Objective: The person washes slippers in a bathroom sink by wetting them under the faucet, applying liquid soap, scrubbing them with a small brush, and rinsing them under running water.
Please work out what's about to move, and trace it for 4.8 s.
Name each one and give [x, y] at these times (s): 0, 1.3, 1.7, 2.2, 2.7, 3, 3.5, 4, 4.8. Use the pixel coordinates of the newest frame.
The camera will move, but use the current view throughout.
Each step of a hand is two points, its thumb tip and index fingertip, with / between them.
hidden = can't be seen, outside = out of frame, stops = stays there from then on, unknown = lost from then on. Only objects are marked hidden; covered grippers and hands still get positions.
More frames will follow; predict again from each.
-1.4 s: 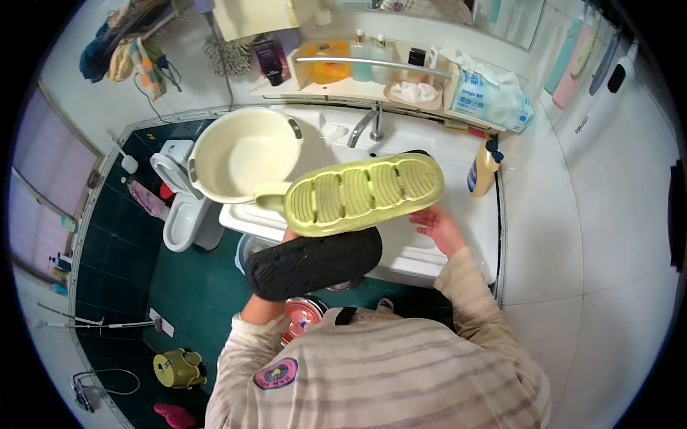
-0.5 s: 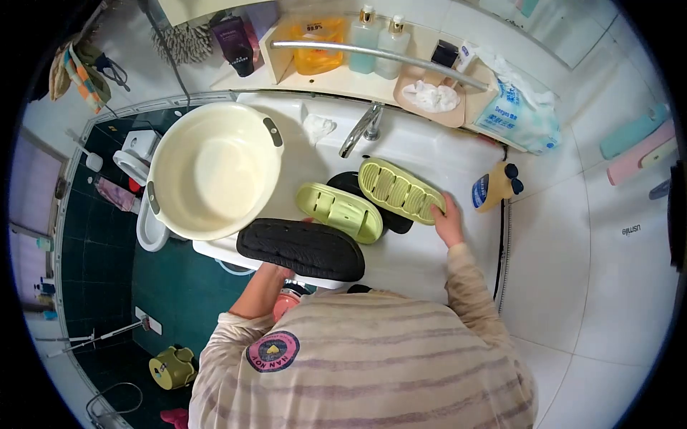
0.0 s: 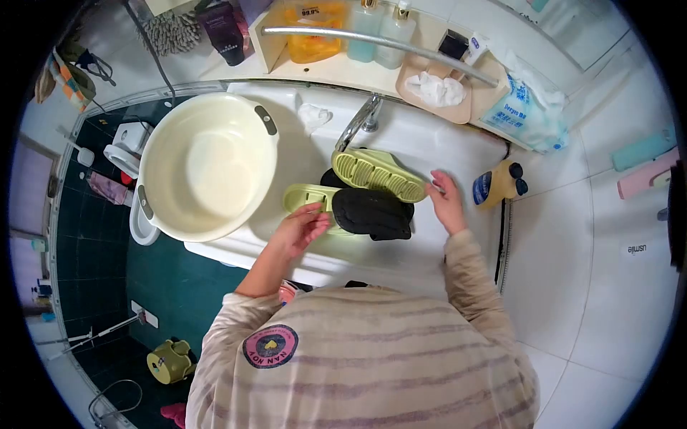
black slipper: [371, 212] [354, 235] [354, 235] [354, 235] [354, 235] [354, 235] [354, 235] [355, 227] [358, 190]
left hand: [314, 209]/[320, 206] [340, 155]/[359, 160] [350, 168]/[356, 166] [408, 209]/[393, 173] [456, 308]/[465, 298] [405, 300]/[421, 280] [396, 381]/[418, 377] [319, 221]/[309, 199] [327, 182]/[323, 171]
right hand: [426, 185]/[433, 170] [364, 101]/[365, 102] [390, 116]/[386, 114] [389, 145]/[378, 146] [418, 131]/[415, 136] [407, 124]/[399, 132] [417, 151]/[423, 153] [389, 223]/[397, 214] [398, 176]/[402, 173]

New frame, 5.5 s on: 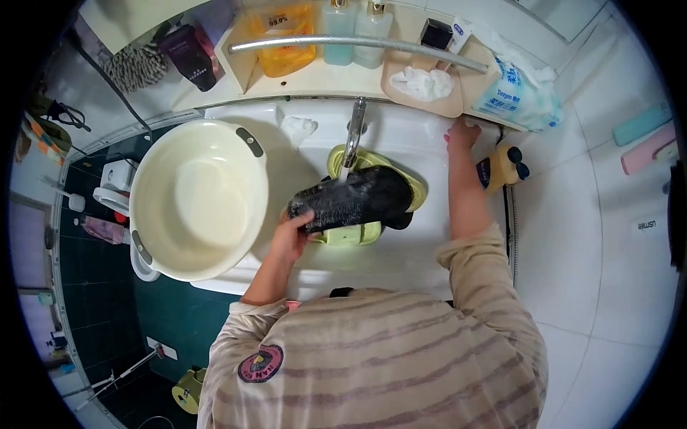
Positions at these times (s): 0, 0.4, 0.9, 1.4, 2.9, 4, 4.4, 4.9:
light green slipper: [382, 165] [382, 165] [382, 165] [389, 192] [379, 218] [380, 226] [358, 229] [355, 235]
black slipper: [351, 199] [350, 204] [369, 249] stops
yellow and red scrub brush: hidden hidden [451, 127] [437, 177] hidden hidden [405, 195] [405, 195]
yellow liquid soap bottle with blue cap: [501, 168] [501, 168] [501, 168] [501, 168] [426, 180] [483, 182] [501, 159] [491, 156]
left hand: [309, 212]/[305, 202] [308, 219]/[301, 206] [343, 186]/[327, 170] [345, 168]/[352, 170] [329, 208]/[338, 216] [332, 216]/[344, 213] [300, 212]/[314, 208] [298, 218]/[310, 212]
right hand: [458, 115]/[466, 120] [470, 115]/[478, 132] [461, 115]/[462, 116] [434, 190]/[436, 175] [416, 193]/[400, 175] [472, 194]/[486, 171] [493, 173]/[505, 165] [475, 182]/[486, 177]

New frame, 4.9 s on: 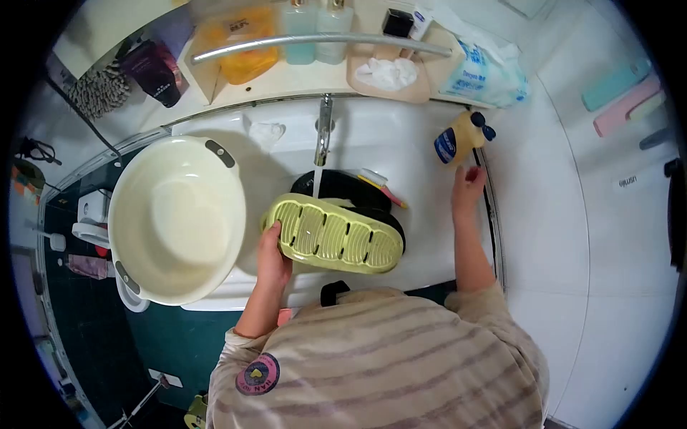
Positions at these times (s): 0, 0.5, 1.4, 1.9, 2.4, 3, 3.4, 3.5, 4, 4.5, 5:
light green slipper: [335, 234] [326, 229] [326, 219] [325, 216] [309, 231] [309, 245] [325, 219] [324, 225] [321, 226] stops
yellow and red scrub brush: [382, 187] [382, 187] [382, 187] [382, 187] [382, 187] [373, 182] [343, 205] [324, 208] [315, 177] [314, 203] [314, 210]
left hand: [275, 223]/[287, 216] [273, 223]/[288, 218] [278, 209]/[290, 206] [273, 201]/[284, 199] [287, 221]/[276, 208] [301, 256]/[301, 226] [328, 219]/[306, 185] [325, 226]/[302, 191] [320, 227]/[299, 198] stops
right hand: [449, 167]/[461, 160] [329, 97]/[331, 93] [315, 93]/[314, 87] [324, 112]/[331, 105] [322, 237]/[321, 213] [384, 193]/[383, 181] [353, 220]/[347, 197] [338, 215]/[332, 193] [314, 195]/[316, 172] [321, 209]/[313, 186] [325, 209]/[313, 185]

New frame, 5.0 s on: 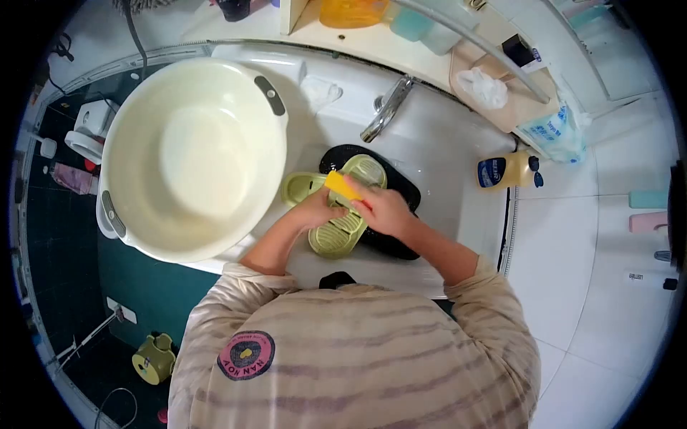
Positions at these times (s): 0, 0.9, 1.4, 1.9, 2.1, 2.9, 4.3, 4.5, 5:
light green slipper: [348, 208] [351, 204] [351, 205] [348, 205] [349, 208] [350, 196] [375, 185] [370, 189] [380, 184]
yellow and red scrub brush: [346, 189] [385, 166] [379, 167] [355, 169] [344, 190] [378, 171] [351, 194] [407, 165] [350, 203]
left hand: [350, 210]/[339, 172] [350, 211]/[342, 171] [351, 211]/[343, 171] [351, 212]/[342, 175] [350, 211]/[340, 172] [333, 222]/[337, 194] [349, 216]/[344, 183] [351, 215]/[347, 184] [347, 218]/[343, 188]
right hand: [363, 194]/[360, 165] [381, 189]/[384, 164] [381, 188]/[380, 163] [366, 187]/[362, 162] [366, 194]/[361, 165] [373, 195]/[373, 170] [373, 206]/[375, 178] [392, 185]/[396, 164] [371, 211]/[372, 180]

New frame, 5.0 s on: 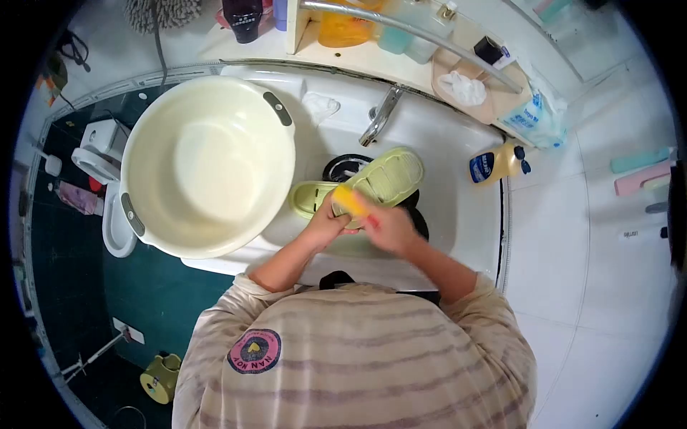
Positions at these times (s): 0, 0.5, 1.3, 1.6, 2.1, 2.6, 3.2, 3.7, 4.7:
light green slipper: [380, 184] [371, 188] [380, 183] [384, 187] [373, 208] [364, 212] [363, 211] [361, 208] [390, 223]
yellow and red scrub brush: [353, 204] [396, 166] [362, 195] [429, 169] [404, 162] [339, 187] [333, 162] [323, 174] [407, 182]
left hand: [351, 217]/[346, 191] [357, 211]/[353, 189] [354, 216]/[354, 197] [367, 227]/[363, 204] [356, 182]/[346, 168] [354, 199]/[345, 175] [345, 190]/[338, 172] [346, 190]/[335, 172] [362, 212]/[360, 182]
right hand: [373, 208]/[372, 181] [391, 184]/[395, 157] [378, 204]/[379, 181] [416, 178]/[427, 166] [397, 191]/[402, 156] [359, 198]/[353, 171] [339, 182]/[331, 157] [339, 183]/[332, 160] [417, 206]/[408, 171]

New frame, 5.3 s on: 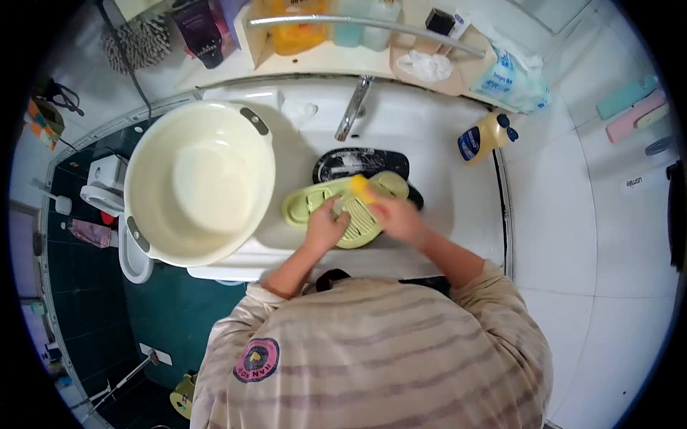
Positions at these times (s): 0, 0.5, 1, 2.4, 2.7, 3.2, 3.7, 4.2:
light green slipper: [368, 210] [368, 206] [371, 195] [367, 198] stops
yellow and red scrub brush: [365, 192] [399, 173] [407, 189] [382, 179] [394, 193] [383, 165] [405, 197] [376, 173]
left hand: [347, 215]/[339, 198] [347, 214]/[335, 194] [369, 232]/[370, 190] [371, 229]/[381, 195] unknown
right hand: [377, 206]/[372, 189] [394, 186]/[394, 173] [408, 188]/[407, 183] [387, 190]/[383, 173] [398, 202]/[394, 184] [393, 186]/[392, 171] [405, 204]/[406, 186] [387, 194]/[383, 175]

